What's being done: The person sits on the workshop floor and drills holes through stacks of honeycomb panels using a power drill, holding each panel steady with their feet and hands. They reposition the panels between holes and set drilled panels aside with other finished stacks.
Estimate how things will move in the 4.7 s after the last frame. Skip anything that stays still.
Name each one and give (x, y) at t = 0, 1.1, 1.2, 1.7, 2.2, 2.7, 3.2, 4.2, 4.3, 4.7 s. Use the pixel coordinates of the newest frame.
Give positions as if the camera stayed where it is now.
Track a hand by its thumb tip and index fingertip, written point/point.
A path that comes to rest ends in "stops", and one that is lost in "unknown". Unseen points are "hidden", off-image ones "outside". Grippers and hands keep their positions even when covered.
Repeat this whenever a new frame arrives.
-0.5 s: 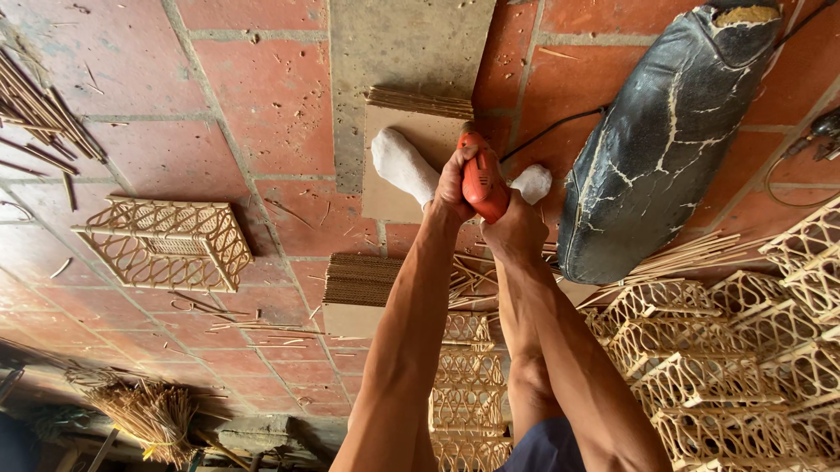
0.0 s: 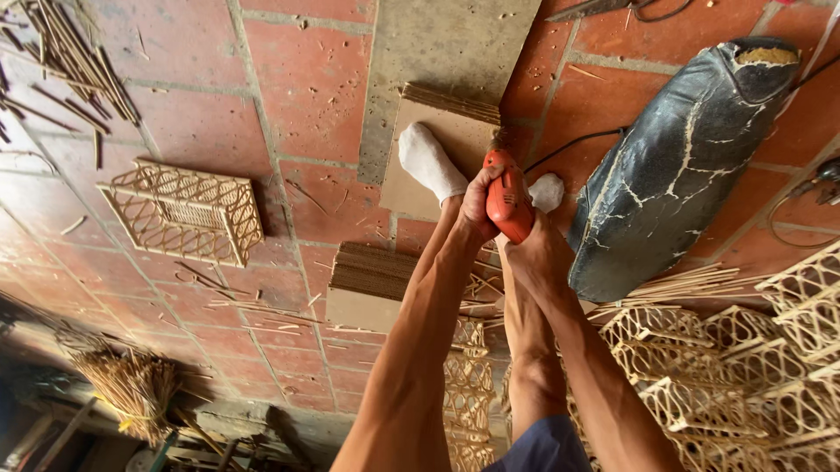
orange power drill: (508, 198) (433, 151) (433, 150) (435, 150) (434, 149) (435, 146) (435, 145) stops
left hand: (500, 166)/(518, 168) (401, 126)/(425, 114) (401, 124)/(426, 113) (399, 122)/(424, 113) (398, 123)/(424, 114) (400, 120)/(424, 110) (400, 120)/(424, 110) (402, 114)/(424, 104) stops
right hand: (511, 240)/(527, 214) (455, 193)/(459, 149) (455, 192)/(461, 148) (457, 194)/(468, 160) (458, 197)/(469, 163) (455, 192)/(468, 159) (454, 190)/(468, 156) (460, 180)/(470, 152) stops

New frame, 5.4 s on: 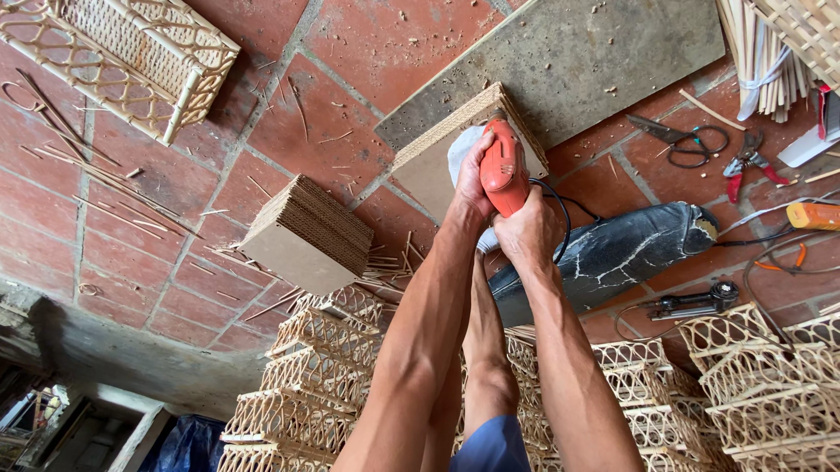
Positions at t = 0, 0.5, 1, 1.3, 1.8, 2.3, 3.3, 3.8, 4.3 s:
orange power drill: (504, 169) (504, 169) (505, 169) (506, 169) (502, 182) (504, 170) (502, 168) (526, 242) (568, 247)
left hand: (491, 130)/(510, 132) (491, 130)/(510, 131) (492, 127)/(512, 129) (492, 127)/(512, 129) (489, 144)/(508, 144) (489, 134)/(507, 133) (482, 129)/(506, 126) (501, 198)/(535, 203) (531, 201)/(566, 202)
right hand: (501, 214)/(523, 196) (500, 213)/(522, 194) (504, 214)/(524, 194) (506, 214)/(525, 192) (502, 228)/(522, 209) (507, 211)/(524, 196) (517, 200)/(528, 181) (543, 294)/(558, 252) (590, 308)/(602, 263)

